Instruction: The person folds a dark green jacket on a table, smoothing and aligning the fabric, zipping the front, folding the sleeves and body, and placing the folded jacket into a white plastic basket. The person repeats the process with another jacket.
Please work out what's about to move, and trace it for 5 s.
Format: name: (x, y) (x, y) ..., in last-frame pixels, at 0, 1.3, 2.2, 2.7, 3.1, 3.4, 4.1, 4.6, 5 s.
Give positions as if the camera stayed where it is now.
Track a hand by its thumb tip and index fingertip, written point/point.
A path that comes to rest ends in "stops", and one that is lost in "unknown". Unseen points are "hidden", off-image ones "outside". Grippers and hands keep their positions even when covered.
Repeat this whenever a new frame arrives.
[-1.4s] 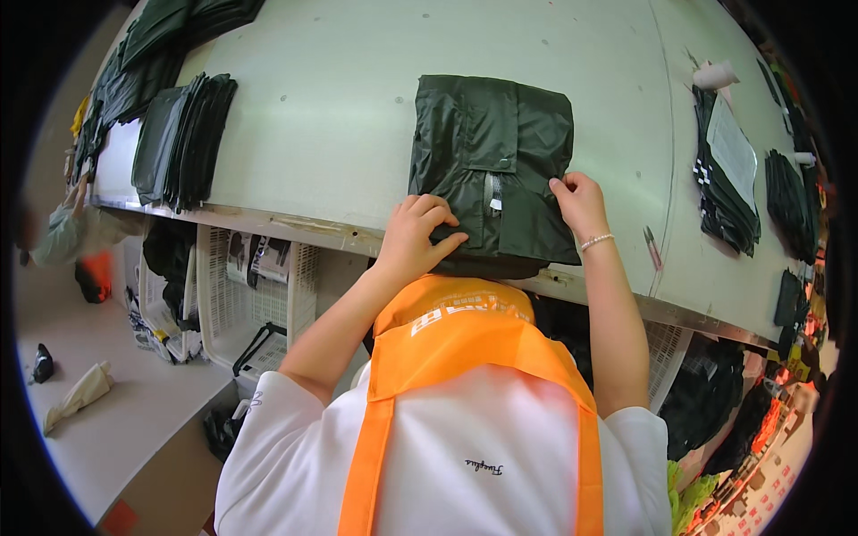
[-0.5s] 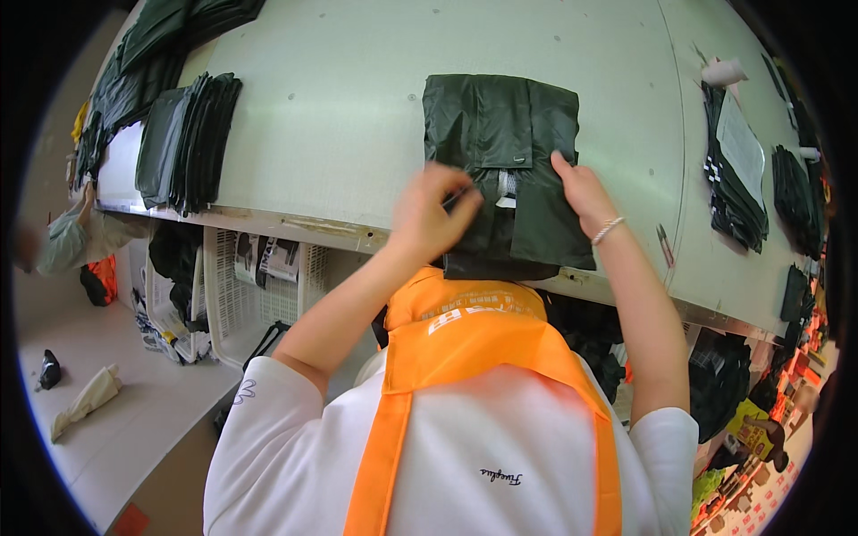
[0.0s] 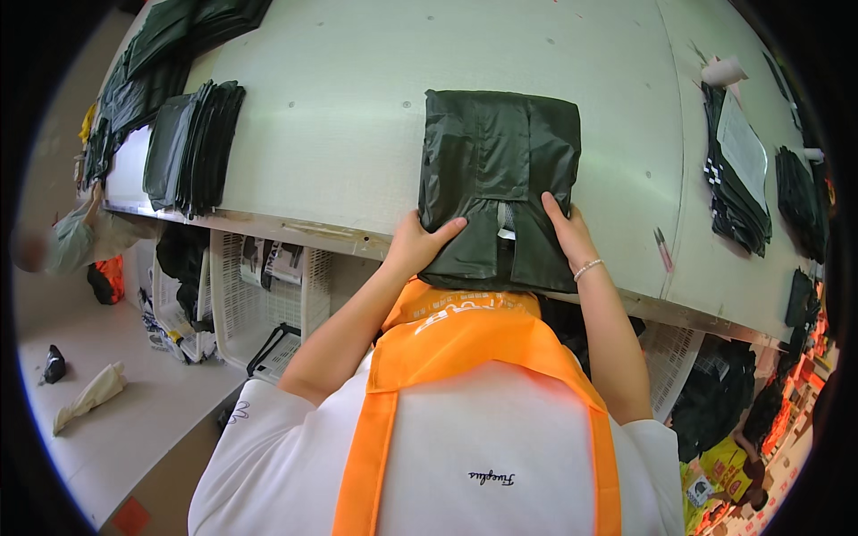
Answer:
folded dark green jacket: (500, 188) (322, 72) (366, 67) (461, 193) (412, 224) (339, 219) (359, 169) (395, 194) (392, 241)
dark green packaging pouch with printed front: (174, 147) (174, 147) (226, 127) (343, 113) (341, 114) (330, 104) (354, 88) (318, 115) (329, 122)
left hand: (457, 221)/(428, 217) (358, 142)/(356, 130) (289, 161)/(286, 131) (368, 158)/(366, 154) (361, 160)/(360, 151) (351, 126)/(350, 126) (327, 163)/(331, 167) (338, 221)/(327, 216) (416, 195)/(412, 189)
right hand: (548, 193)/(552, 204) (299, 138)/(325, 93) (354, 88)/(383, 75) (443, 247)/(473, 223) (403, 283)/(430, 241) (360, 300)/(364, 253) (363, 208)/(388, 179) (369, 193)/(394, 188) (363, 188)/(366, 167)

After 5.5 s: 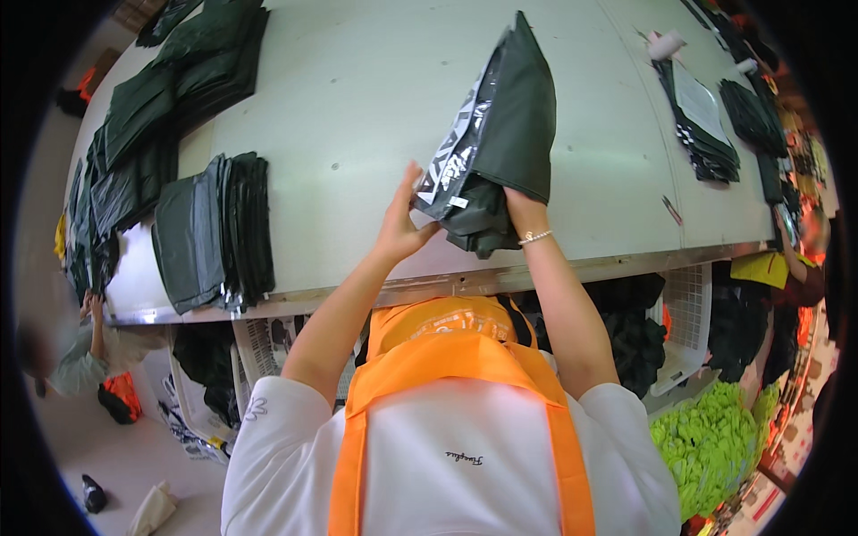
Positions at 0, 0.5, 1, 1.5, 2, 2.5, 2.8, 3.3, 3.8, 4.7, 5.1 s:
folded dark green jacket: (480, 221) (469, 209) (436, 201) (458, 161) (512, 165) (508, 168) (510, 168) (541, 144) (532, 173) (489, 222) (453, 236)
dark green packaging pouch with printed front: (499, 127) (480, 122) (444, 131) (445, 114) (456, 113) (465, 121) (465, 120) (472, 119) (475, 127) (455, 170) (455, 174)
left hand: (439, 222)/(413, 164) (449, 230)/(452, 208) (448, 221)/(445, 204) (448, 198)/(451, 184) (486, 188)/(529, 129) (481, 204)/(520, 184) (478, 211)/(520, 181) (501, 163)/(535, 112) (512, 197)/(534, 184) (492, 252)/(500, 243) (498, 255)/(504, 243)
right hand: (498, 169)/(515, 140) (470, 141)/(487, 129) (437, 175)/(455, 161) (476, 236)/(472, 237) (484, 206)/(472, 196) (483, 213)/(468, 203) (485, 213)/(470, 203) (525, 187)/(525, 174) (547, 203)/(557, 198) (538, 232)/(547, 219) (539, 248)/(541, 242)

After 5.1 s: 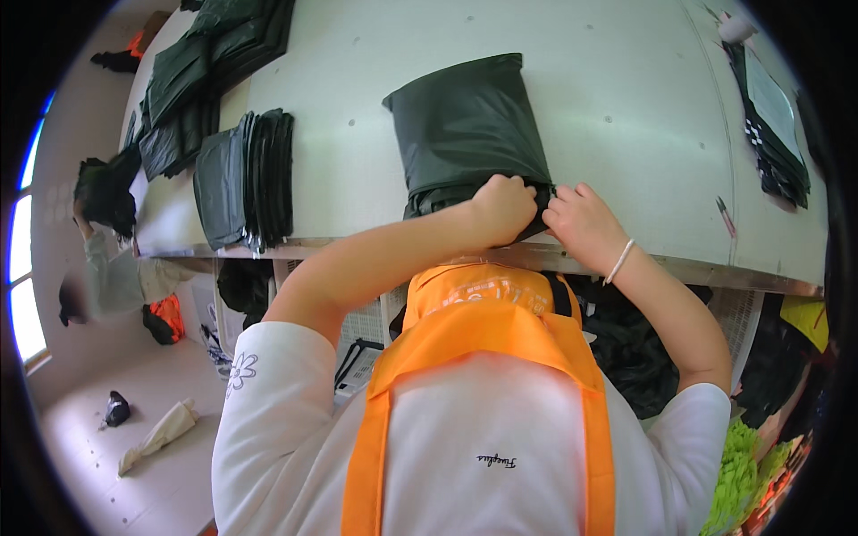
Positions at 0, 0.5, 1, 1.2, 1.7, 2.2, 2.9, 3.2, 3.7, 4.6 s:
folded dark green jacket: (463, 198) (541, 139) (575, 133) (574, 129) (602, 151) (611, 152) hidden hidden hidden hidden
dark green packaging pouch with printed front: (469, 134) (480, 112) (506, 118) (514, 116) (540, 140) (541, 146) (518, 139) (524, 145) (531, 159) (533, 145)
left hand: (509, 227)/(519, 215) (555, 148)/(570, 129) (556, 204)/(569, 159) (555, 191)/(571, 167) (596, 173)/(612, 133) (603, 171)/(616, 137) (555, 145)/(559, 115) (560, 109)/(559, 80) (570, 87)/(566, 91) (596, 122)/(562, 84)
right hand: (553, 228)/(556, 222) (511, 210)/(513, 208) (570, 192)/(574, 187) (571, 196)/(575, 192) (602, 211)/(605, 208) (616, 177)/(626, 161) (565, 139)/(568, 140) (572, 129)/(574, 129) (584, 85)/(581, 86) (593, 198)/(594, 191)

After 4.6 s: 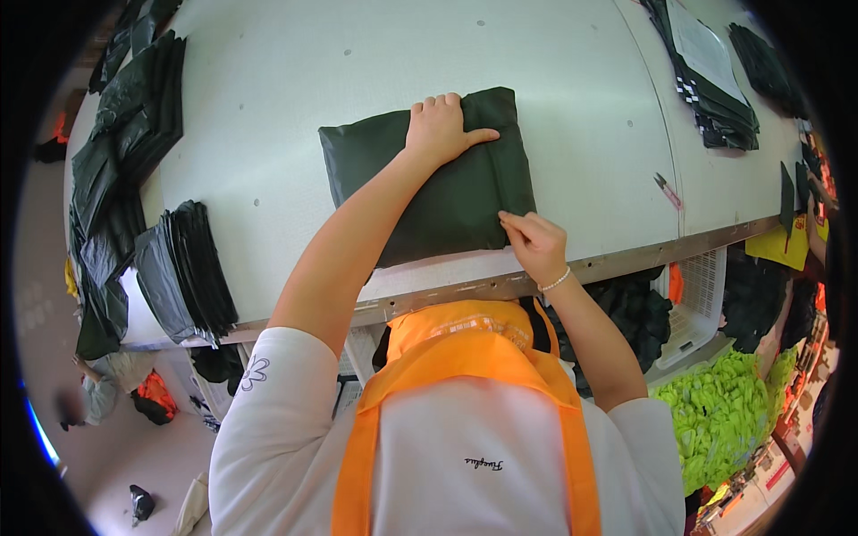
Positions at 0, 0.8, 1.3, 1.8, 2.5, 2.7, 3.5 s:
dark green packaging pouch with printed front: (432, 181) (454, 205) (428, 297) (376, 253) hidden hidden hidden
crumpled dark green jacket: hidden hidden hidden hidden (609, 307) (609, 307) (651, 364)
left hand: (495, 135)/(450, 101) (401, 257)/(354, 234) (430, 351)/(396, 370) (369, 323)/(356, 340) (594, 180)/(598, 150) (612, 184)/(606, 150) (645, 313)/(631, 326)
right hand: (506, 223)/(504, 217) (531, 202)/(537, 194) (467, 253)/(441, 209) (446, 248)/(435, 238) (595, 285)/(597, 291) (619, 260)/(635, 264) (704, 418)/(710, 408)

